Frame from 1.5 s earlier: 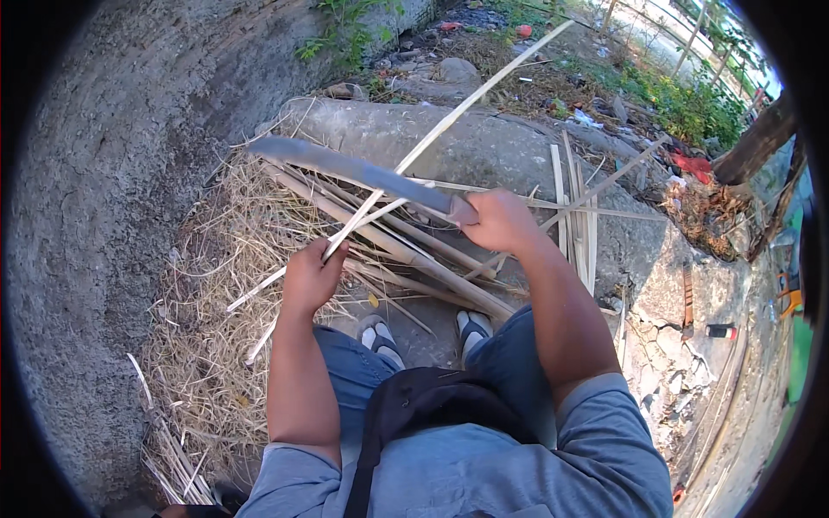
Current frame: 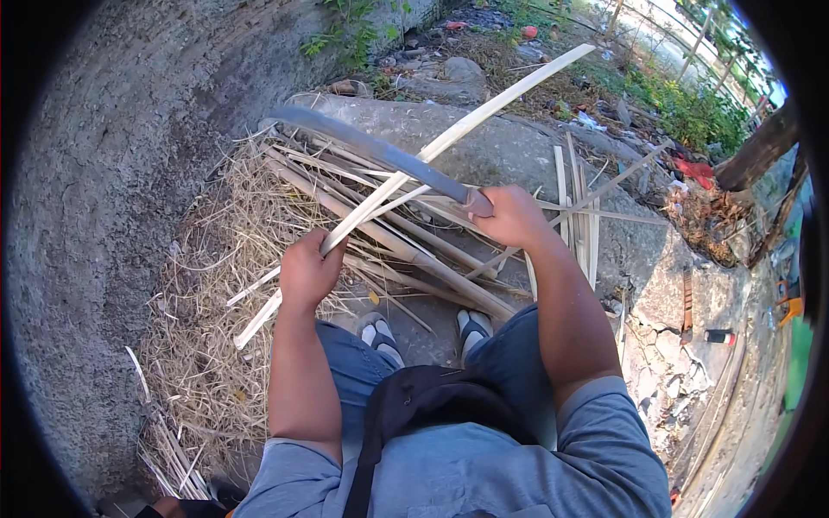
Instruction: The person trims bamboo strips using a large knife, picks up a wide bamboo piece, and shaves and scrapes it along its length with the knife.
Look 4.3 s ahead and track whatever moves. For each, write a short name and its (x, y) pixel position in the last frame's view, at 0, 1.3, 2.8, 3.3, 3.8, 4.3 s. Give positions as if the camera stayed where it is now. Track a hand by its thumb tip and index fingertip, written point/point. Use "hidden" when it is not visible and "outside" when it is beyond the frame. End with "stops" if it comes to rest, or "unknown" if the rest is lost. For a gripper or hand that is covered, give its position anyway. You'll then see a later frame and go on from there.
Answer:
large machete knife: (385, 153) (362, 188) (374, 172) (356, 213) (350, 213) (379, 170)
wide pale bamboo strip: (421, 158) (428, 153) (413, 160) (422, 176) (422, 177) (415, 178)
left hand: (347, 242)/(333, 247) (354, 239)/(338, 239) (355, 238)/(341, 241) (361, 245)/(347, 243) stops
right hand: (474, 219)/(480, 211) (469, 227)/(473, 219) (469, 225)/(477, 217) (458, 240)/(462, 231) (453, 243)/(456, 234) (467, 225)/(475, 217)

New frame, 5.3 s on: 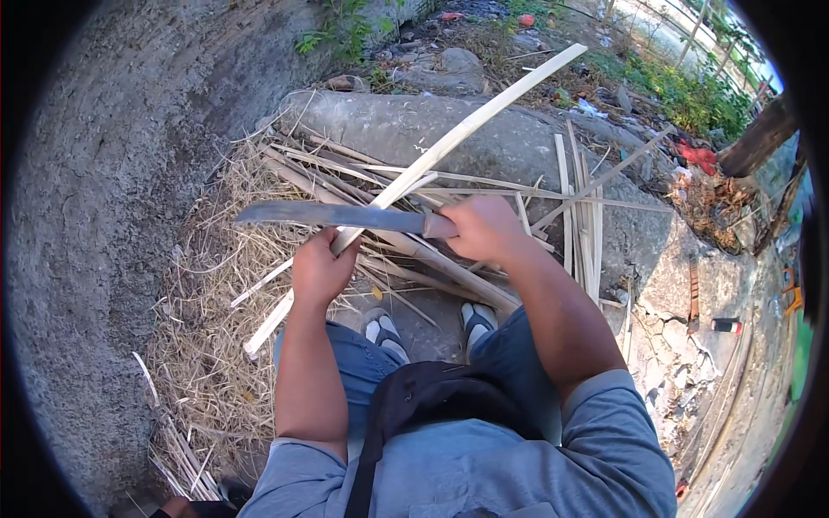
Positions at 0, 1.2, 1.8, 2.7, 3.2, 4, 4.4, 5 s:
large machete knife: (350, 216) (465, 94) (400, 131) (445, 105) (377, 166) (407, 126) (364, 175) (370, 170)
wide pale bamboo strip: (414, 171) (407, 162) (413, 149) (413, 168) (427, 162) (409, 145) (409, 149) (413, 154)
right hand: (453, 238)/(454, 229) (502, 184)/(513, 176) (480, 204)/(488, 194) (489, 193)/(500, 188) (477, 210)/(490, 200) (484, 203)/(496, 195) (463, 220)/(472, 211) (460, 221)/(471, 212)

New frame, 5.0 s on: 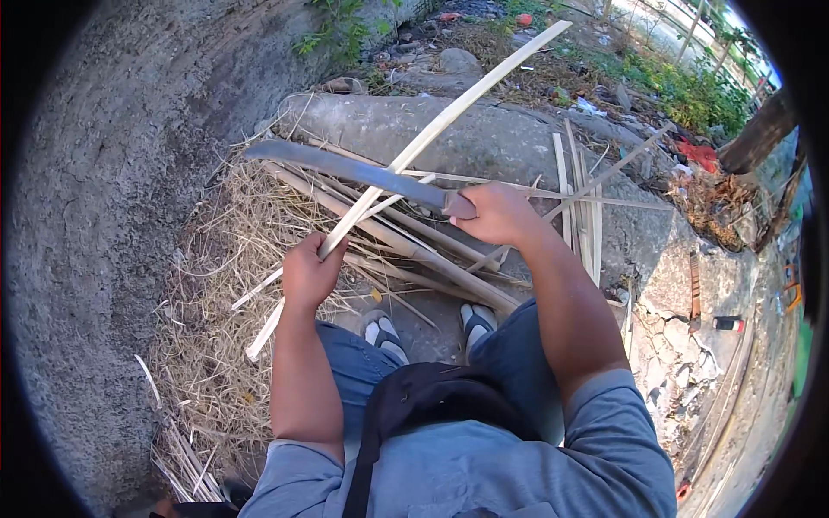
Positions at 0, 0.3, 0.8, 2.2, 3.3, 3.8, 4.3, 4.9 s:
large machete knife: (364, 174) (376, 163) (380, 151) (396, 125) (376, 147) (369, 158) (404, 121) (393, 135)
wide pale bamboo strip: (407, 157) (415, 154) (404, 150) (395, 149) (397, 140) (397, 151) (409, 152) (409, 155)
right hand: (455, 223)/(466, 213) (474, 205)/(485, 197) (462, 218)/(471, 208) (475, 199)/(486, 191) (470, 186)/(484, 181) (455, 204)/(466, 196) (477, 185)/(492, 181) (479, 190)/(490, 184)

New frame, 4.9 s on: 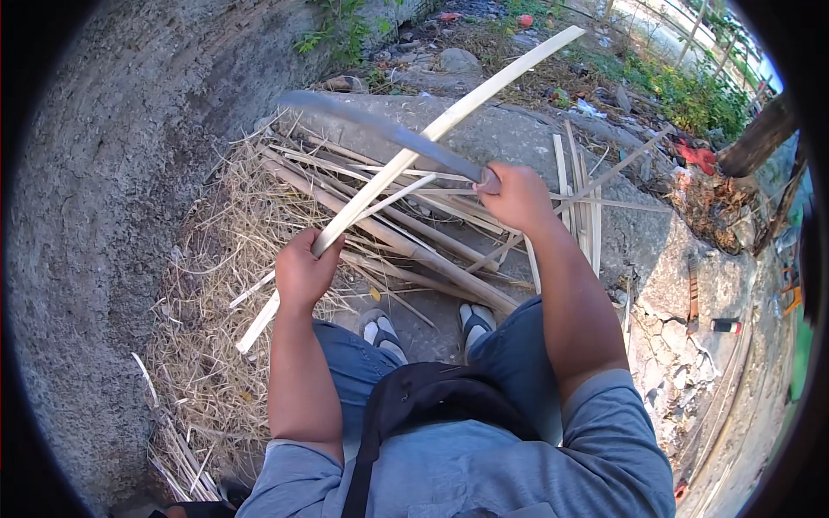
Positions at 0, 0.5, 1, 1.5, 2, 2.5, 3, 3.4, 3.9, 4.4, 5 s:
large machete knife: (394, 133) (365, 170) (405, 123) (369, 177) (419, 120) (380, 159) (374, 160) (415, 120) (365, 180) (390, 141) (397, 133)
right hand: (479, 190)/(491, 184) (461, 210)/(468, 200) (476, 189)/(489, 184) (462, 211)/(468, 199) (484, 189)/(499, 185) (473, 201)/(482, 189) (461, 207)/(470, 199) (479, 189)/(492, 184) (463, 209)/(467, 197) (465, 201)/(480, 197) (468, 195)/(484, 191)

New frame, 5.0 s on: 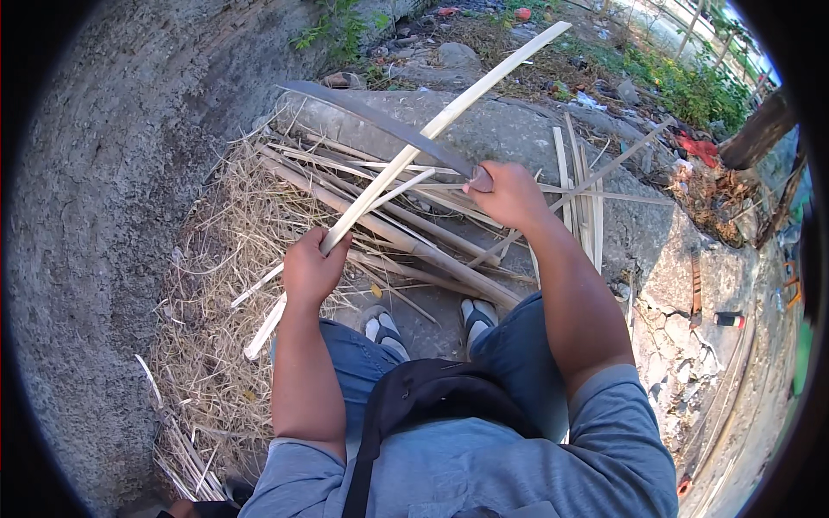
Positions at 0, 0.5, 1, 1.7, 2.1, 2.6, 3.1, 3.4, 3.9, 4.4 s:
large machete knife: (394, 128) (370, 159) (361, 174) (374, 154) (387, 144) (362, 196) (377, 151) (378, 163) (361, 181) (410, 118)
wide pale bamboo strip: (407, 155) (415, 156) (411, 163) (413, 167) (409, 167) (414, 178) (411, 158) (407, 159) (413, 164) (401, 153)
right hand: (467, 190)/(483, 185) (464, 197)/(473, 189) (453, 205)/(465, 198) (457, 200)/(472, 193) (466, 197)/(479, 189) (454, 211)/(461, 202) (464, 197)/(475, 189) (470, 199)/(480, 191) (456, 210)/(463, 201) (476, 187)/(490, 182)

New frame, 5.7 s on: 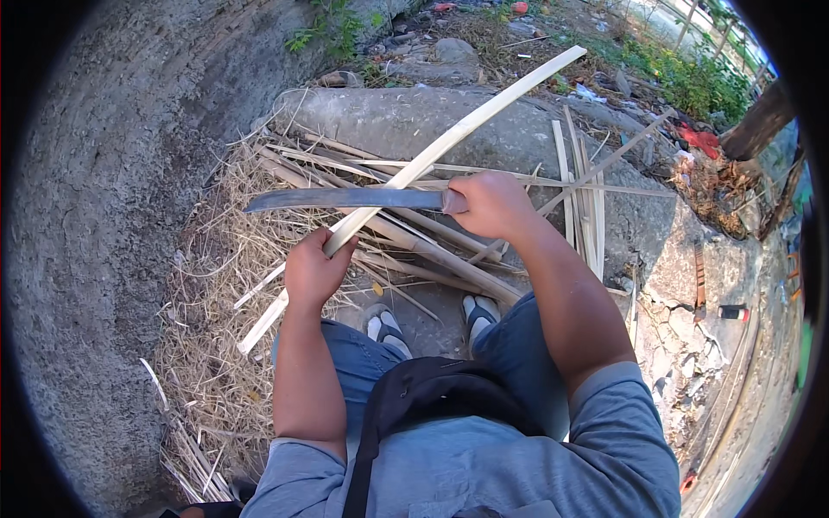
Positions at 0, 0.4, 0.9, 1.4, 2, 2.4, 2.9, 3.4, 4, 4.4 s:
large machete knife: (358, 198) (399, 119) (356, 185) (377, 147) (380, 134) (354, 192) (378, 145) (367, 161) (357, 199) (379, 151)
wide pale bamboo strip: (413, 170) (401, 158) (414, 161) (402, 161) (402, 155) (410, 170) (400, 159) (405, 158) (410, 172) (401, 162)
right hand: (454, 210)/(460, 201) (471, 183)/(486, 177) (455, 204)/(466, 195) (463, 193)/(478, 185) (463, 191)/(482, 184) (450, 211)/(456, 200) (465, 193)/(477, 184) (462, 199)/(473, 188) (453, 214)/(462, 201) (464, 198)/(480, 188)

